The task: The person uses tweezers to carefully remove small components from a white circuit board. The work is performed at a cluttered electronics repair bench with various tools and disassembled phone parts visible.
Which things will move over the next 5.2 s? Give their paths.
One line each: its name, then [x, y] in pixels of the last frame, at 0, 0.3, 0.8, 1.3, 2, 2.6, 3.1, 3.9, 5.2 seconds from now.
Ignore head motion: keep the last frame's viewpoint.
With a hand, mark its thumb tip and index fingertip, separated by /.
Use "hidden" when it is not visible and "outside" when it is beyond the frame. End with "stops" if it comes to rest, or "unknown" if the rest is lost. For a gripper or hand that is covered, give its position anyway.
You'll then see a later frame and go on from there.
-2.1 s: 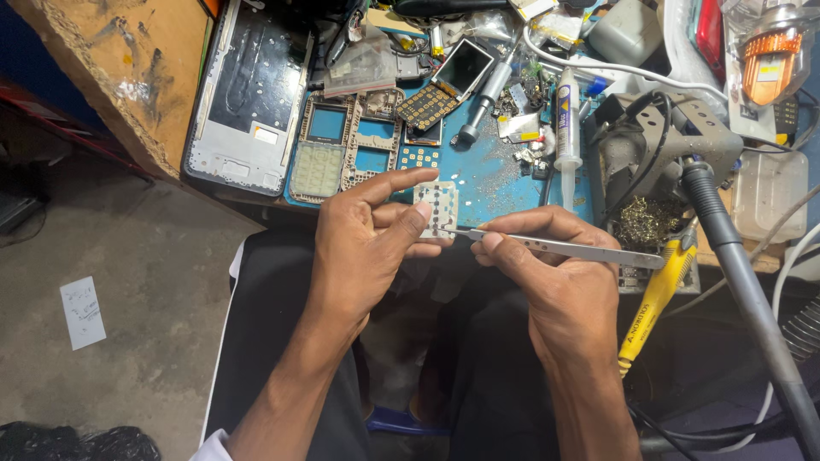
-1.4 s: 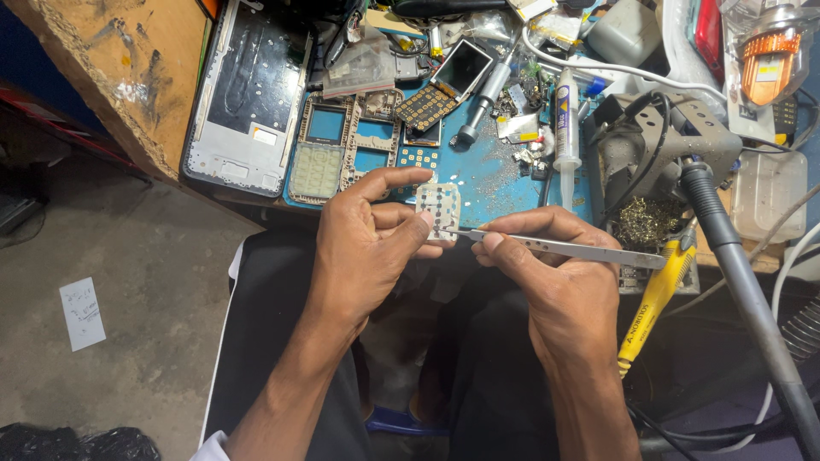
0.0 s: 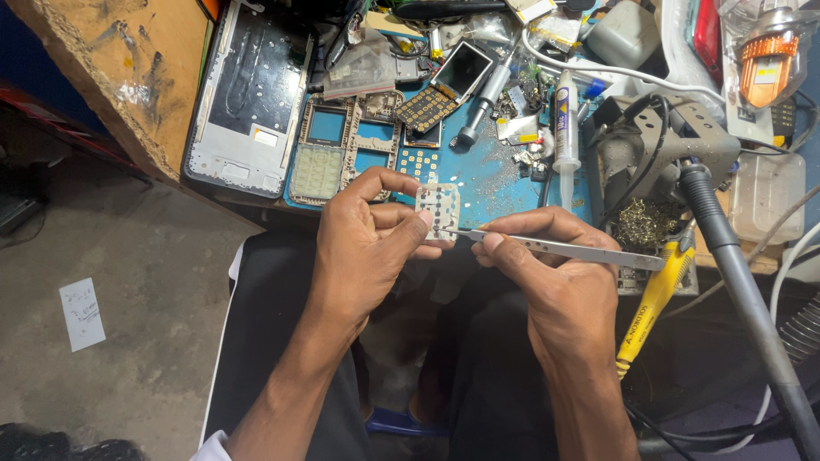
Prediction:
left hand: [431, 211]/[426, 190] [428, 210]/[421, 192] [429, 209]/[424, 187] [434, 220]/[423, 189] [429, 212]/[416, 175] [425, 204]/[415, 170] unknown

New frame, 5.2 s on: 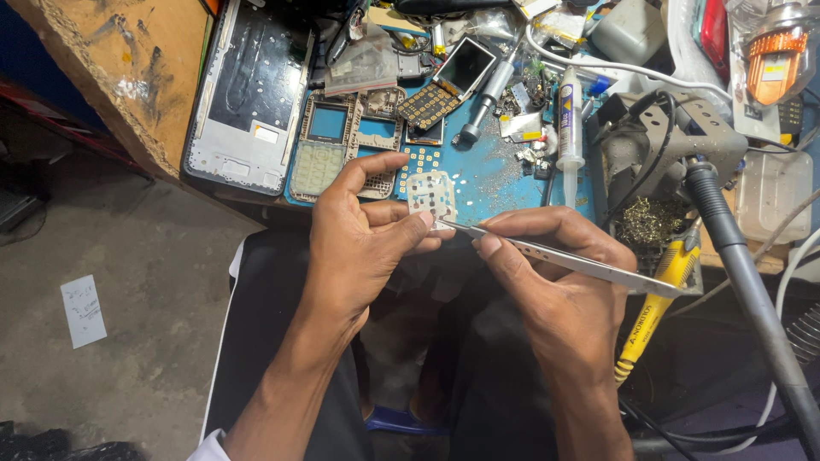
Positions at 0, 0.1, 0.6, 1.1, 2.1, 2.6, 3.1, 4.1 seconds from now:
white keypad circuit sheet with black dots: [432, 201] [432, 201] [434, 202] [435, 202] [434, 201] [415, 193] [424, 206] [424, 207]
metal tweezers: [560, 257] [560, 257] [559, 254] [561, 256] [567, 255] [589, 253] [578, 257] [561, 256]
left hand: [431, 211]/[408, 159] [431, 212]/[408, 159] [433, 213]/[411, 157] [429, 208]/[409, 158] [426, 207]/[409, 156] [406, 197]/[402, 162] [411, 210]/[413, 178] [412, 209]/[414, 180]
right hand: [487, 240]/[494, 227] [487, 240]/[493, 227] [489, 238]/[495, 225] [489, 239]/[495, 226] [496, 238]/[503, 224] [519, 224]/[532, 210] [507, 233]/[514, 224] [495, 238]/[501, 228]

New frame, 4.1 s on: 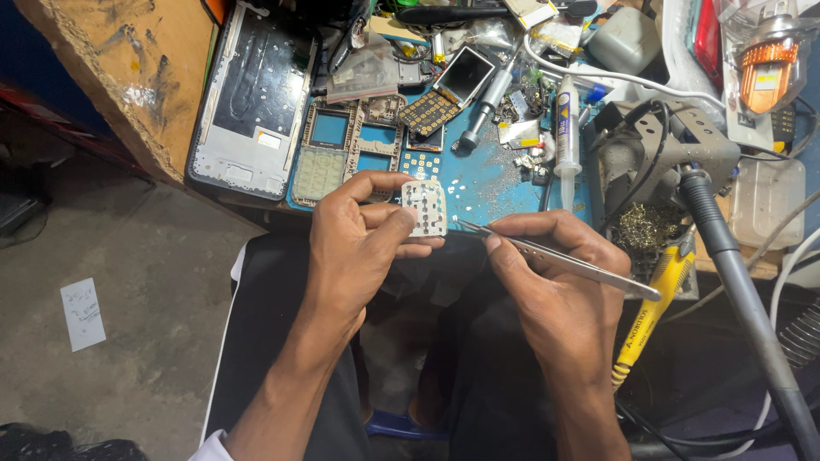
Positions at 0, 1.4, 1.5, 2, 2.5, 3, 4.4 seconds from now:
right hand: [494, 240]/[500, 229] [496, 238]/[505, 225] [494, 237]/[503, 224] [497, 237]/[506, 224] [494, 236]/[503, 226] [490, 236]/[496, 226] [502, 232]/[514, 220]

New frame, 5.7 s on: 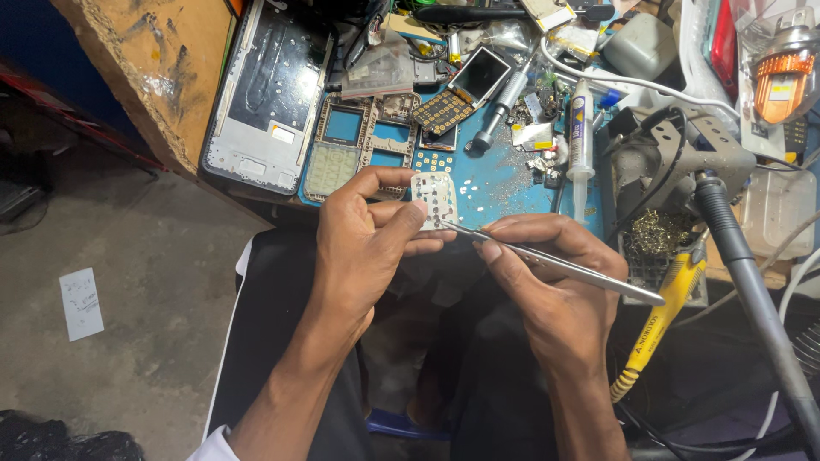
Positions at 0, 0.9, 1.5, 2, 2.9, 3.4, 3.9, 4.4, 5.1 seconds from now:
left hand: [423, 203]/[420, 176] [425, 202]/[419, 176] [427, 209]/[420, 172] [427, 205]/[419, 171] [432, 218]/[421, 170] stops

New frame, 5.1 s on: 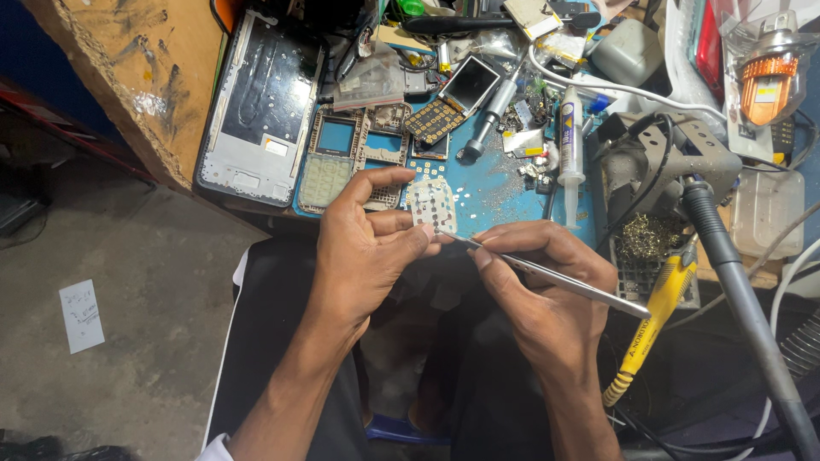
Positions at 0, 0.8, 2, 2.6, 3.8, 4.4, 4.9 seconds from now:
metal tweezers: [546, 271] [546, 273] [545, 274] [547, 275] [567, 267] [583, 264] [579, 265]
left hand: [429, 226]/[412, 173] [430, 225]/[413, 176] [429, 225]/[414, 176] [428, 227]/[414, 176] [433, 231]/[417, 176] [416, 214]/[413, 176] [409, 211]/[408, 182]
right hand: [483, 256]/[489, 244] [483, 256]/[489, 244] [484, 256]/[490, 244] [483, 255]/[491, 244] [505, 243]/[515, 235] [521, 234]/[535, 225] [514, 239]/[525, 229]

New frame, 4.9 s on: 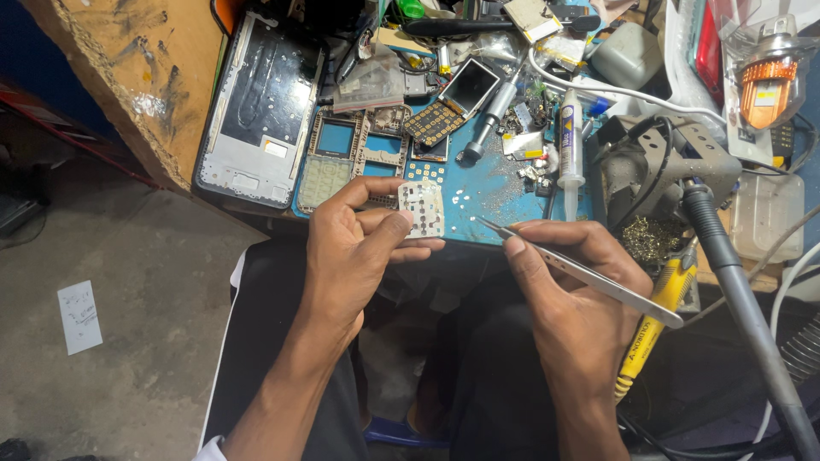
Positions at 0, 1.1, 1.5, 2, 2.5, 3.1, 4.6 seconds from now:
metal tweezers: [579, 269] [552, 276] [551, 276] [540, 284] [539, 281] [545, 282] [549, 277]
right hand: [514, 242]/[525, 232] [493, 253]/[498, 242] [492, 255]/[498, 243] [483, 254]/[492, 245] [485, 251]/[492, 241] stops

